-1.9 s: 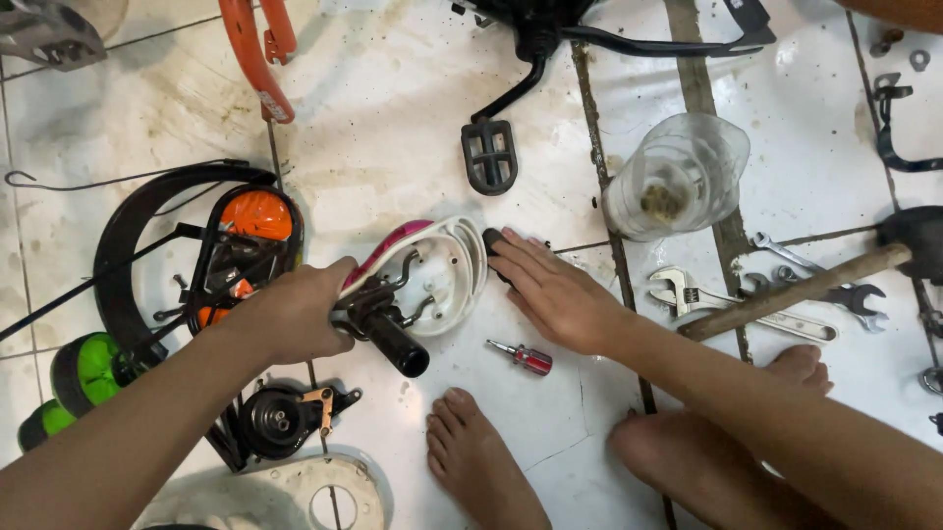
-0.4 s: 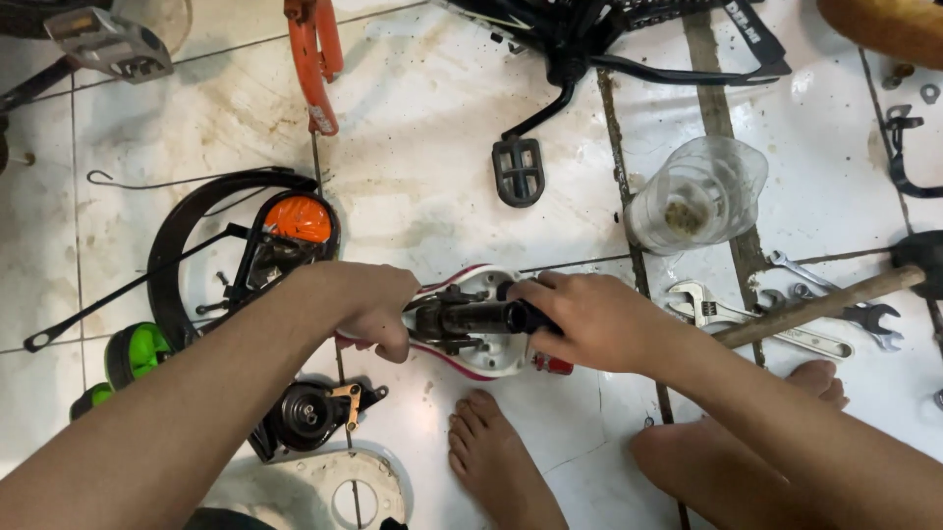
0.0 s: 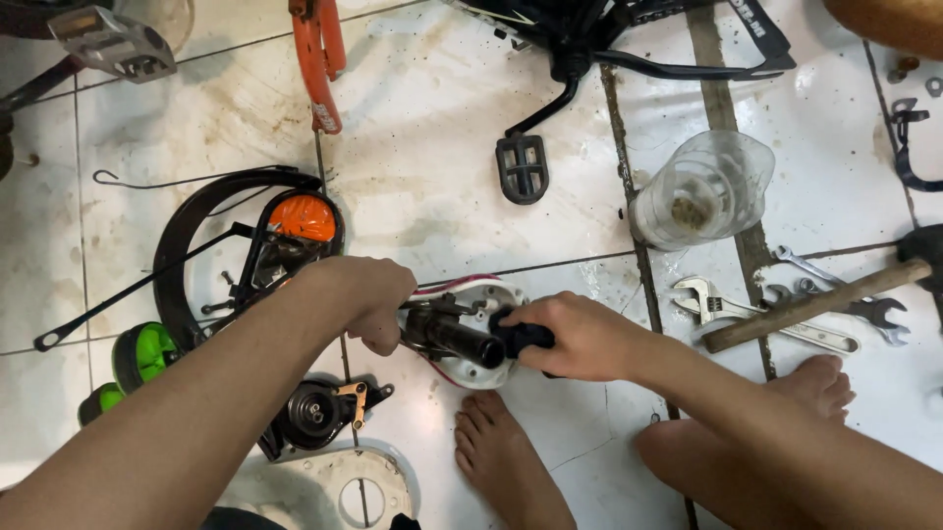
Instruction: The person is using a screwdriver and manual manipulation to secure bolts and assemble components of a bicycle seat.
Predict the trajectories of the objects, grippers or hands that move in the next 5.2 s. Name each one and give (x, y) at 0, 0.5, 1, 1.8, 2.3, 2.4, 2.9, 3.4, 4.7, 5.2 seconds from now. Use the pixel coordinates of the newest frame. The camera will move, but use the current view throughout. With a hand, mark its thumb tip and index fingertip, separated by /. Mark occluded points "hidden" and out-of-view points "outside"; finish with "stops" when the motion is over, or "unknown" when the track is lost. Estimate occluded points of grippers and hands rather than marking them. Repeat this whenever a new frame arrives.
dark cloth rag: (523, 336) (516, 353) (515, 353) (499, 358) (499, 357) (501, 358) (495, 360) (495, 368) (502, 367) (491, 372)
left hand: (362, 336)/(368, 330) (369, 331)/(375, 320) (370, 317)/(388, 315) (371, 319)/(395, 305) (372, 324)/(393, 309) (374, 326)/(395, 311) (378, 320)/(396, 302) (378, 323)/(397, 302) (379, 322)/(400, 303) (382, 331)/(399, 313)
right hand: (528, 353)/(511, 326) (533, 393)/(510, 326) (535, 377)/(509, 335) (509, 389)/(490, 354) (519, 395)/(504, 351) (514, 388)/(500, 351) (504, 385)/(493, 347) (498, 389)/(482, 356) (510, 396)/(501, 364) (513, 402)/(497, 344)

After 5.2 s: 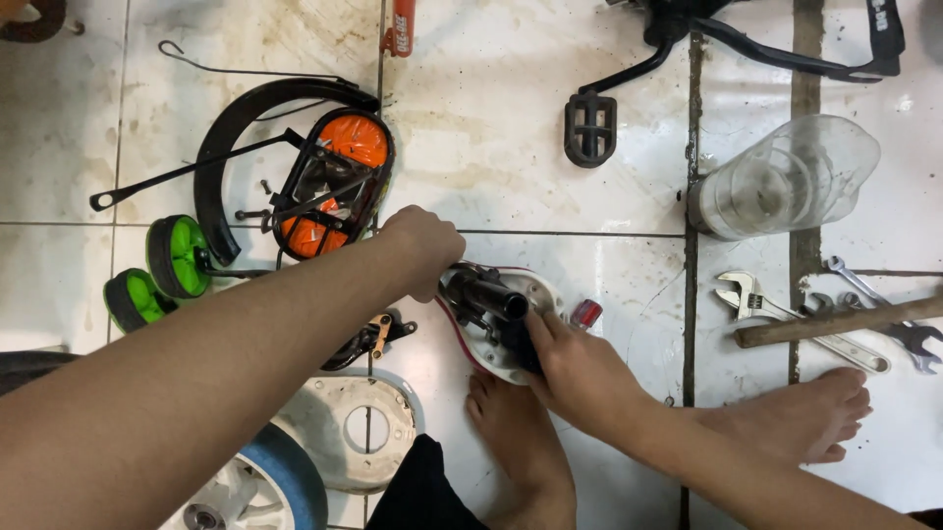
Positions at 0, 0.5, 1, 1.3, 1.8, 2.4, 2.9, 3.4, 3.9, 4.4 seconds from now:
pink and white bicycle seat with black post: (494, 314) (496, 314) (500, 317) (507, 318) (508, 312) (524, 267) (566, 247) (560, 256) (574, 261) (576, 248)
dark cloth rag: (520, 343) (514, 346) (521, 350) (519, 357) (523, 362) (571, 292) (604, 290) (587, 290) (610, 284) (613, 282)
left hand: (413, 282)/(432, 266) (417, 277)/(434, 265) (422, 275)/(443, 266) (429, 274)/(452, 265) (423, 318)/(450, 276) (521, 315)/(460, 275) (570, 316)/(520, 286) (539, 317)/(506, 267) (534, 315)/(520, 266) (534, 302)/(519, 250)
right hand: (537, 376)/(531, 317) (522, 366)/(510, 324) (532, 369)/(523, 342) (550, 376)/(545, 363) (534, 386)/(515, 338) (576, 320)/(563, 268) (606, 329)/(594, 289) (610, 345)/(586, 302) (632, 316)/(607, 283) (634, 338)/(606, 275)

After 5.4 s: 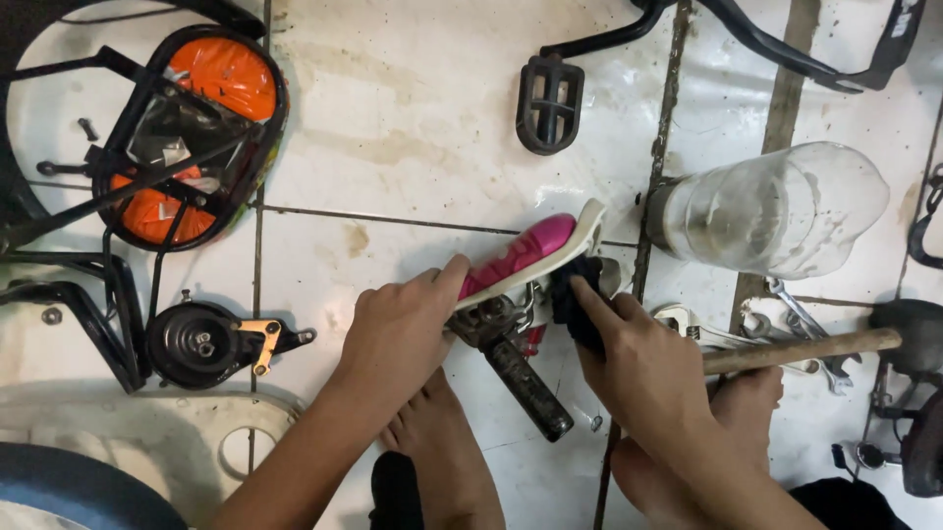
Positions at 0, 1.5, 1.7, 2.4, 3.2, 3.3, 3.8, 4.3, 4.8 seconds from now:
pink and white bicycle seat with black post: (516, 283) (502, 268) (503, 270) (486, 244) stops
dark cloth rag: (578, 299) (591, 302) (612, 325) (614, 299) (597, 314) (592, 315) (596, 312) (613, 337) (606, 353)
left hand: (427, 324)/(449, 275) (449, 324)/(448, 262) (447, 328)/(446, 261) (447, 306)/(404, 244) (579, 347)/(577, 296) (572, 340)/(569, 331) (560, 335)/(557, 322) (588, 370)/(584, 337) (589, 354)/(611, 324)
right hand: (587, 337)/(582, 277) (612, 335)/(582, 284) (615, 328)/(601, 318) (644, 297)/(610, 262) (634, 311)/(597, 317) (620, 325)/(602, 338) (638, 331)/(625, 291) (624, 347)/(633, 328) (595, 370)/(584, 352)

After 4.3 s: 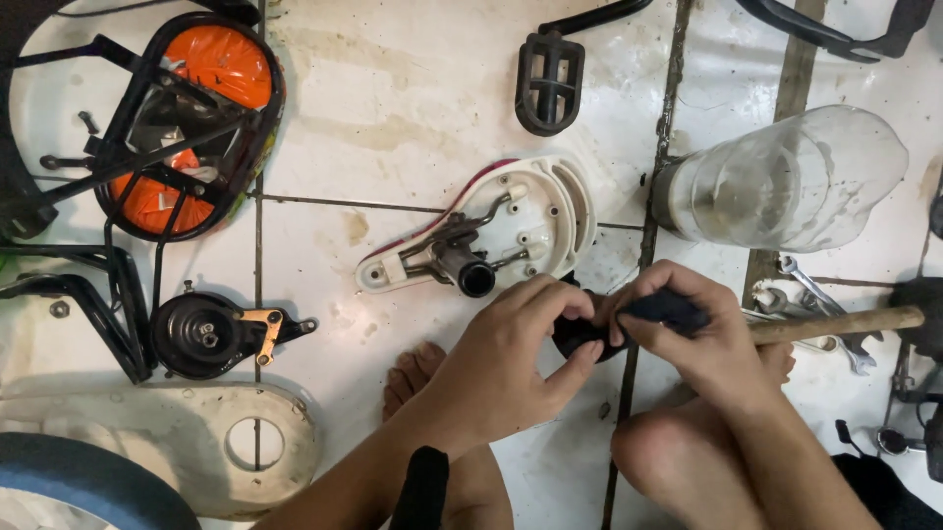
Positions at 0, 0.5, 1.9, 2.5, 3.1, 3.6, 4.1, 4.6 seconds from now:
pink and white bicycle seat with black post: (486, 233) (486, 233) (486, 233) (486, 233) (486, 233) (508, 243) (517, 242) (517, 238)
dark cloth rag: (619, 319) (612, 337) (611, 329) (603, 328) (587, 305) (585, 312) (578, 313) (589, 305)
left hand: (593, 354)/(589, 320) (594, 338)/(617, 306) (590, 328)/(589, 285) (586, 330)/(585, 315) (536, 282)/(457, 189) (484, 241)/(497, 213) (490, 238)/(488, 221) (527, 298)/(485, 228)
right hand: (630, 330)/(640, 310) (600, 354)/(589, 336) (603, 318)/(589, 292) (609, 344)/(599, 291) (592, 284)/(584, 258) (578, 277)/(585, 280) (572, 272)/(588, 277) (589, 266)/(601, 251)

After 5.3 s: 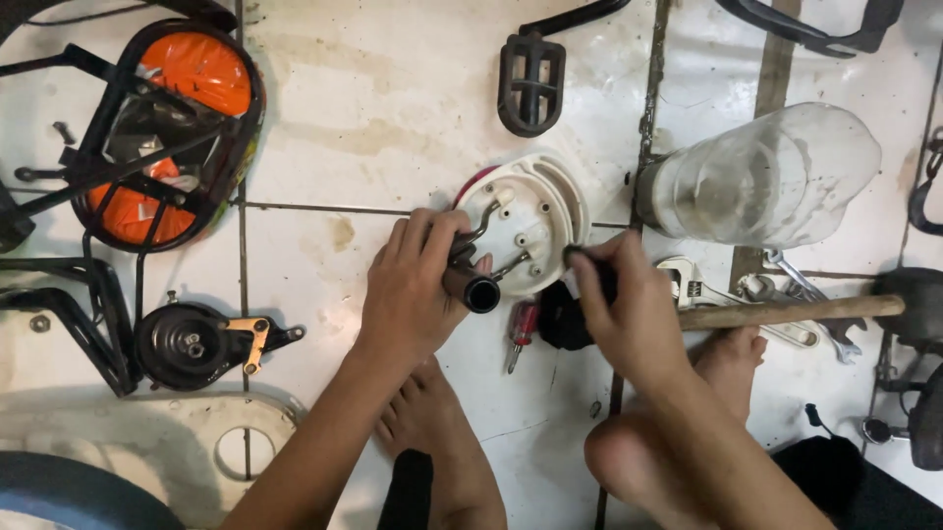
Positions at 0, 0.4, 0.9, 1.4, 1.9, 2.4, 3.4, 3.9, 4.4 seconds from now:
pink and white bicycle seat with black post: (504, 233) (492, 216) (503, 214) (501, 219) (505, 220) (501, 226) (496, 265) (498, 273) (494, 277)
dark cloth rag: (570, 305) (560, 296) (537, 298) (527, 303) (563, 302) (556, 297) (570, 305) (579, 307) (579, 299)
left hand: (494, 260)/(468, 233) (491, 245)/(457, 223) (527, 289)/(456, 231) (516, 282)/(452, 237) (513, 278)/(451, 237) (497, 277)/(449, 235) (498, 295)/(468, 206) (497, 302)/(473, 213) (496, 304)/(472, 217)
right hand: (573, 263)/(590, 258) (547, 267)/(568, 255) (516, 290)/(534, 279) (515, 297)/(525, 291) (559, 267)/(574, 268) (538, 275)/(552, 269) (549, 244)/(545, 232) (547, 230)/(534, 225) (549, 237)/(550, 224)

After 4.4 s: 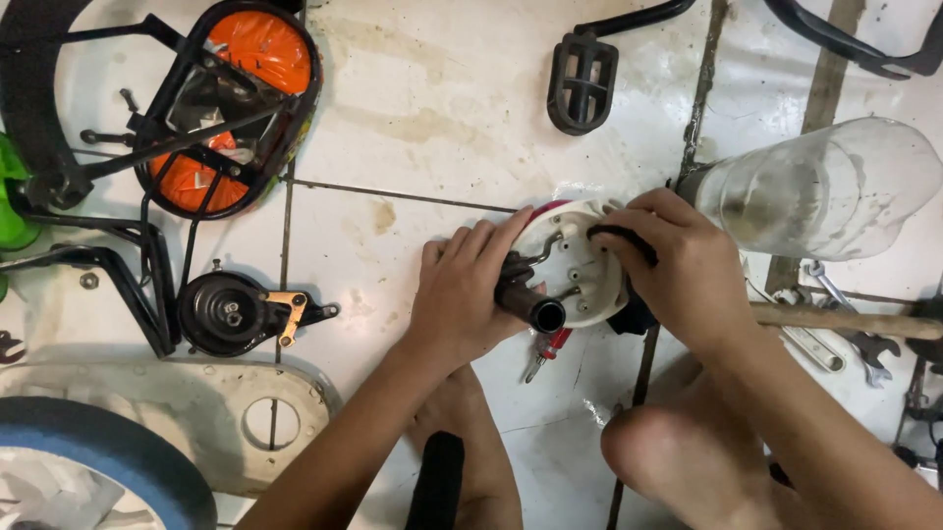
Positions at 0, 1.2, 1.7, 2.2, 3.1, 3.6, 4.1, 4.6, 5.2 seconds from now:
pink and white bicycle seat with black post: (551, 268) (552, 272) (549, 272) (555, 270) (550, 278) (559, 285) (559, 279) (566, 281) (568, 278)
dark cloth rag: (629, 297) (622, 323) (627, 324) (601, 268) (632, 317) (585, 245) (593, 235) (613, 258) (611, 258)
left hand: (545, 295)/(529, 207) (549, 299)/(542, 209) (547, 298)/(538, 211) (553, 309)/(535, 211) (571, 342)/(535, 220) (553, 352)/(546, 226) (564, 342)/(550, 221) stops
right hand: (604, 234)/(606, 222) (578, 272)/(562, 254) (594, 264)/(584, 255) (602, 270)/(608, 258) (554, 240)/(559, 233) (601, 260)/(595, 245) (601, 243)/(591, 231) (619, 264)/(617, 251) (618, 271)/(613, 259)

